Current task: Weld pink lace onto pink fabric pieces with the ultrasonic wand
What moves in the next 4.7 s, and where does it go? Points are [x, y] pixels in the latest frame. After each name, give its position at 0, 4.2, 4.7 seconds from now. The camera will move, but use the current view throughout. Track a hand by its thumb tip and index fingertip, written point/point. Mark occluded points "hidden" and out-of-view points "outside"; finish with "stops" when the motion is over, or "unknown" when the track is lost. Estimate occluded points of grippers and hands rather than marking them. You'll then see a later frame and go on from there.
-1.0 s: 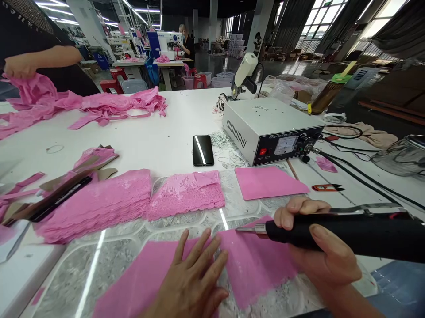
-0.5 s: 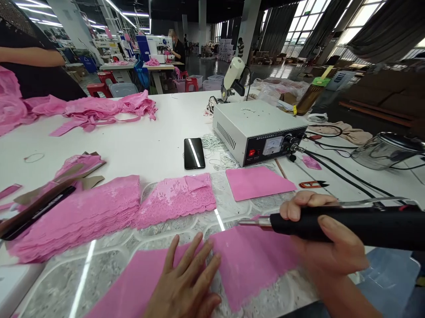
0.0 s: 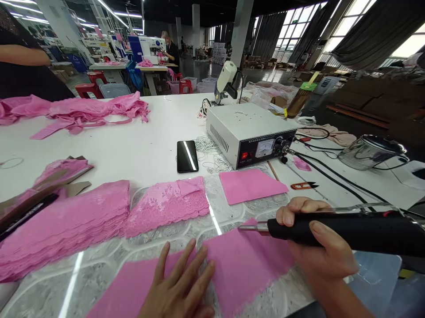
black ultrasonic welding wand: [345, 231] outside outside
pink lace piece with fabric lining: [211, 268] [233, 253] [222, 272]
left hand: [205, 291]/[216, 264] [247, 288]/[257, 274] [284, 241]/[277, 234]
right hand: [310, 220]/[306, 213] outside unknown

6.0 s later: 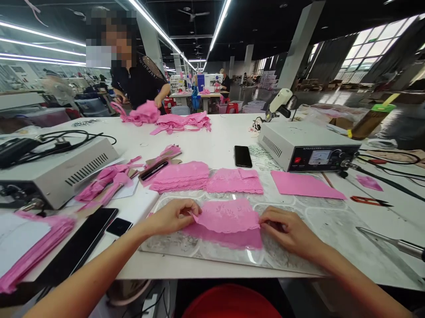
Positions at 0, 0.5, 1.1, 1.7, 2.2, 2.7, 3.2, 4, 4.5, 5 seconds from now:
pink lace piece with fabric lining: [227, 223] [225, 230] [226, 230] [228, 229] [229, 234] [231, 232] [234, 232] [182, 155] [177, 172] [177, 172]
left hand: [194, 220]/[196, 220] [195, 220]/[195, 221] [204, 206]/[200, 208] [201, 201]/[199, 203] [190, 226]/[197, 233] [191, 235]/[200, 230] [195, 228]/[199, 232] [162, 158]/[161, 157] [207, 196]/[208, 196] [216, 190]/[215, 185]
right hand: [262, 223]/[259, 231] [259, 238]/[255, 240] [250, 220]/[248, 226] [260, 216]/[253, 220] [267, 255]/[251, 255] [271, 257]/[254, 253] [261, 259]/[258, 267] [199, 153]/[199, 150] [243, 186]/[242, 190] [247, 189]/[244, 193]

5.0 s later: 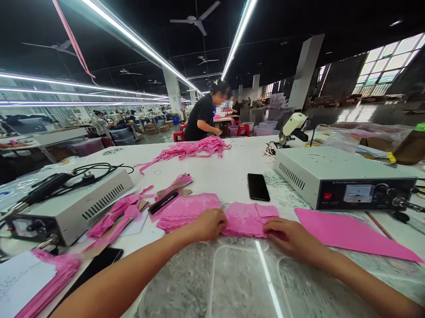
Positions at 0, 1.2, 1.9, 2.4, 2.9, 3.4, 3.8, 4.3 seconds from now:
pink lace piece: [247, 218] [241, 217] [244, 216] [247, 218] [247, 217] [247, 216] [247, 216] [250, 205]
left hand: [230, 230]/[229, 223] [230, 213]/[228, 209] [230, 213]/[231, 213] [242, 218]/[239, 215] [237, 233]/[234, 225] [232, 222]/[230, 217] [229, 219]/[229, 217] [231, 182]/[231, 182]
right hand: [268, 232]/[265, 237] [252, 227]/[249, 221] [261, 224]/[261, 219] [258, 222]/[260, 215] [260, 223]/[260, 216] [262, 224]/[261, 217] [263, 223]/[260, 217] [269, 205]/[268, 198]

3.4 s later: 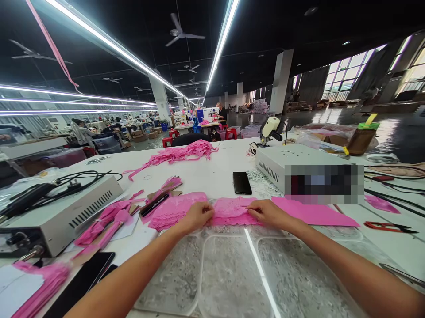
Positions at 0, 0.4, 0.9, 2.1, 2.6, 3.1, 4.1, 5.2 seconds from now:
pink lace piece: [232, 209] [232, 209] [235, 200] [229, 187] [233, 196] [227, 177] [235, 200] [227, 269]
left hand: [219, 216]/[218, 212] [216, 213]/[216, 212] [217, 180]/[217, 180] [232, 158]/[229, 157] [226, 164]/[225, 165] [221, 146]/[221, 147] [233, 169]/[233, 172] [186, 286]/[190, 292]
right hand: [245, 214]/[244, 209] [246, 214]/[244, 209] [251, 198]/[251, 192] [233, 205]/[236, 199] [256, 192]/[254, 195] [234, 209]/[232, 208] [235, 205]/[233, 201] [270, 302]/[250, 281]

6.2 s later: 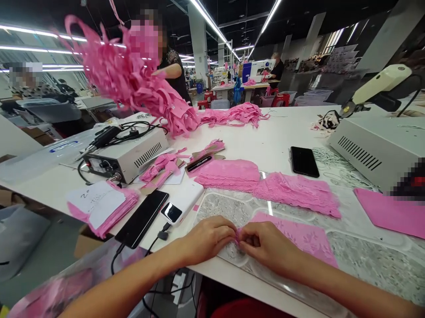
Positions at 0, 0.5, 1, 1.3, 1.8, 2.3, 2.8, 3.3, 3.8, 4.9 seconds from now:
pink lace piece: [294, 237] [293, 237] [294, 236] [295, 236] [296, 240] [310, 246] [346, 258] [379, 264] [374, 260] [356, 253]
plain pink fabric piece: [395, 214] [395, 214] [395, 214] [395, 214] [395, 214] [395, 214] [395, 214] [395, 214] [395, 214] [383, 206]
left hand: [235, 239]/[237, 243] [235, 238]/[236, 242] [223, 243]/[233, 245] [227, 250]/[240, 247] [234, 257]/[243, 250] [236, 252]/[247, 244] [272, 250]/[259, 245] [346, 283]/[376, 284] [330, 274]/[370, 277] [388, 215]/[382, 205]
right hand: [241, 243]/[243, 252] [240, 244]/[244, 252] [240, 240]/[244, 247] [243, 241]/[245, 246] [242, 235]/[247, 242] outside outside outside outside outside

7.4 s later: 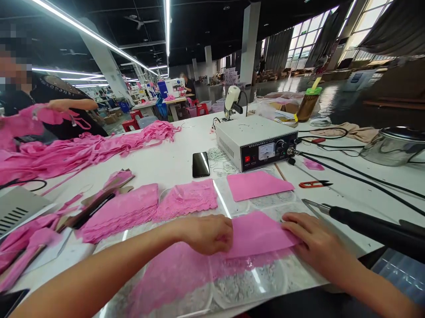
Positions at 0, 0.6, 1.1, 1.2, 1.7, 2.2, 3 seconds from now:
pink lace piece: [193, 268] [193, 268] [193, 268] [193, 268] [193, 268] [193, 268] [219, 253]
plain pink fabric piece: [259, 234] [265, 235] [257, 246] [259, 247] [264, 244] [267, 246] [265, 239]
left hand: [224, 250]/[224, 256] [228, 238]/[232, 241] [298, 235]/[311, 240] [306, 236]/[314, 242] [303, 232]/[303, 239] [292, 223]/[297, 230] [152, 277]/[156, 285]
right hand: [299, 232]/[283, 228] [308, 238]/[297, 223] [311, 235]/[302, 230] [311, 235]/[303, 229] [311, 231]/[303, 229] [324, 246]/[305, 235] [302, 246]/[298, 242]

